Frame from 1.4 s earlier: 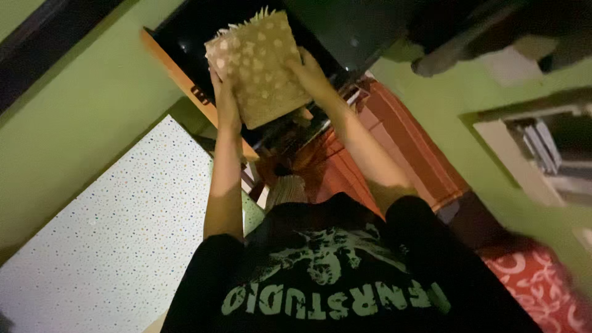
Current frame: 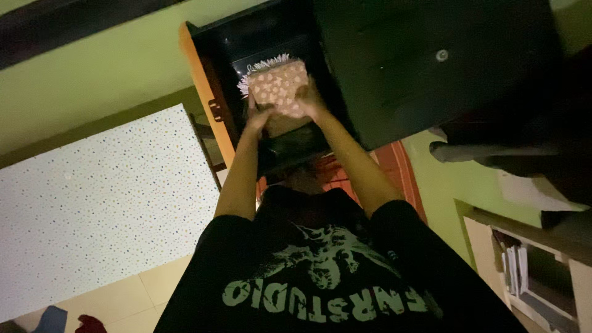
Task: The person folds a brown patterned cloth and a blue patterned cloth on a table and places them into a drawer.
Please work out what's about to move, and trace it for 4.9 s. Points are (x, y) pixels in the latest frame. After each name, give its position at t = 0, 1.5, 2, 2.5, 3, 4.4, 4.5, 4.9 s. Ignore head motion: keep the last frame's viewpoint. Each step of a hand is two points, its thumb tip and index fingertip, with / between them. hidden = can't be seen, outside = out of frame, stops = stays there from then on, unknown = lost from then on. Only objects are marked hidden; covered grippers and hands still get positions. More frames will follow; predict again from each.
brown dotted cloth with white fringe: (279, 93) (292, 33) (301, 71) stops
left hand: (278, 108)/(251, 81) (300, 65)/(299, 45) (271, 104)/(272, 85) (248, 127)/(246, 127) (244, 139)/(239, 141) (258, 150)/(251, 151) (255, 150)/(249, 150) (240, 154)/(233, 154)
right hand: (288, 86)/(295, 70) (295, 99)/(307, 77) (294, 100)/(304, 72) (280, 116)/(289, 118) (268, 130)/(287, 123) (284, 130)/(298, 122) (281, 129)/(295, 122) (260, 134)/(273, 126)

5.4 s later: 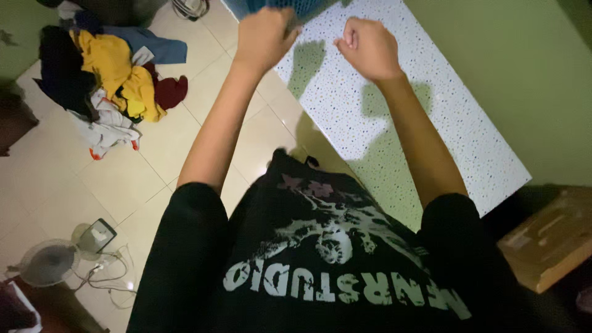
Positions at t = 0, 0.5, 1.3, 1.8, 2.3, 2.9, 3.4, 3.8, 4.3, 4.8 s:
brown prayer mat with cream geometric pattern: hidden hidden outside outside (355, 29) (388, 30) (369, 39) (340, 25) (312, 24) (321, 23)
left hand: (301, 30)/(287, 25) (283, 13)/(277, 11) outside outside (344, 27)/outside (366, 27)/outside (349, 58)/(347, 30) (336, 34)/(324, 3) (293, 52)/(281, 31) (291, 47)/(289, 45)
right hand: (336, 43)/(351, 45) (329, 47)/(344, 49) (324, 34)/(340, 39) outside (454, 34)/(393, 1) (411, 45)/(413, 32) (376, 65)/(380, 56) (329, 65)/(332, 39) (346, 68)/(359, 60) (363, 73)/(360, 70)

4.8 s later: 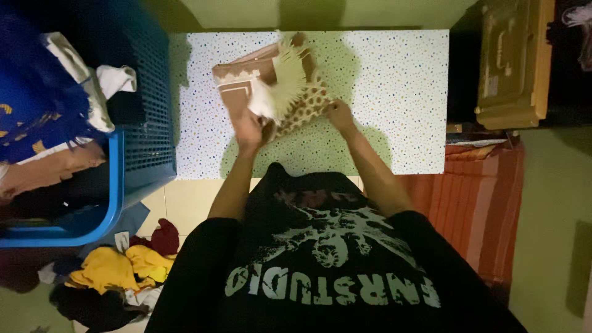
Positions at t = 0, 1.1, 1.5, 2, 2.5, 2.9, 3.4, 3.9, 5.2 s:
brown prayer mat with cream geometric pattern: (273, 89) (298, 84) (286, 81) (288, 87) (290, 86) (283, 87) (292, 86) stops
left hand: (258, 119)/(257, 118) (226, 106)/(208, 103) (209, 112)/(196, 117) (209, 119)/(209, 124) (229, 102)/(229, 102) (305, 89)/(303, 79) (217, 111)/(201, 115) (221, 98)/(207, 93) (248, 103)/(216, 89)
right hand: (329, 106)/(326, 105) (350, 124)/(360, 100) (363, 110)/(368, 101) (332, 127)/(339, 107) (283, 133)/(284, 97) (304, 80)/(318, 69) (366, 72)/(366, 66) (286, 108)/(283, 91) (349, 92)/(365, 65)

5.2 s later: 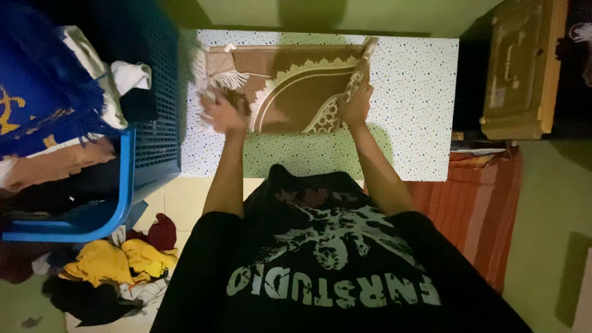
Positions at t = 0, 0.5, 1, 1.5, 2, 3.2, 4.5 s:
brown prayer mat with cream geometric pattern: (289, 88) (270, 86) (272, 84) (269, 86) (265, 91) (244, 94) (276, 94)
left hand: (243, 102)/(210, 86) (286, 99)/(278, 89) (291, 101)/(282, 79) (284, 120)/(286, 103) (300, 137)/(292, 108) (237, 129)/(250, 123) (236, 122)/(205, 119)
right hand: (345, 96)/(362, 70) (289, 116)/(294, 91) (312, 112)/(323, 97) (311, 118)/(326, 105) (299, 122)/(312, 105) (292, 120)/(295, 110) (310, 136)/(315, 104)

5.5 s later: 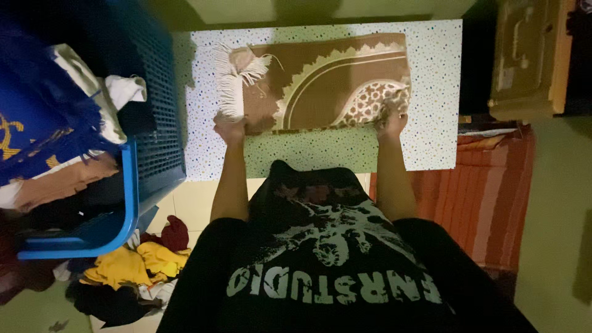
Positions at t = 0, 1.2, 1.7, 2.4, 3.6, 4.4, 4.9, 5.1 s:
brown prayer mat with cream geometric pattern: (316, 85) (295, 86) (289, 90) (274, 84) (266, 89) (293, 94) (308, 96) (305, 101)
left hand: (246, 112)/(219, 107) (279, 89)/(269, 70) (255, 90)/(247, 77) (266, 96)/(274, 95) (267, 107)/(258, 110) (291, 108)/(287, 107) (297, 120)/(297, 108) (292, 115)/(293, 107)
right hand: (389, 104)/(399, 106) (286, 114)/(283, 95) (312, 113)/(324, 95) (284, 116)/(289, 96) (284, 141)/(280, 124) (309, 108)/(317, 99) (314, 112)/(321, 98) (314, 117)/(321, 102)

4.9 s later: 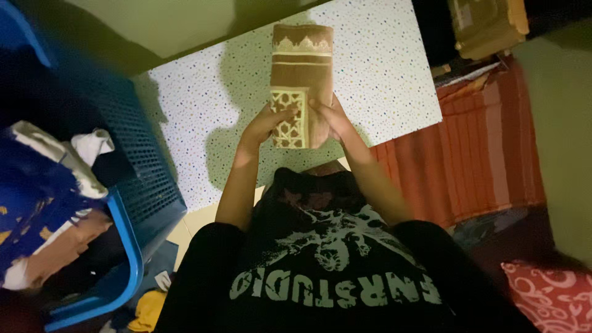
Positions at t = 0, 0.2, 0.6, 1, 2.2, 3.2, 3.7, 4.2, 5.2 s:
brown prayer mat with cream geometric pattern: (302, 86) (300, 92) (289, 101) (286, 100) (353, 45) (392, 18) (374, 3) (383, 2) (362, 8)
left hand: (295, 111)/(294, 100) (289, 107)/(290, 101) (281, 107)/(286, 104) (279, 105)/(281, 100) (333, 40)/(333, 36) (369, 11)/(374, 13) (371, 12)/outside (392, 26)/(380, 2) outside
right hand: (311, 99)/(315, 86) (311, 105)/(316, 89) (304, 112)/(309, 98) (303, 109)/(309, 98) (373, 39)/(383, 11) (419, 43)/(425, 16) (396, 43)/(390, 28) (388, 34)/(389, 21) outside

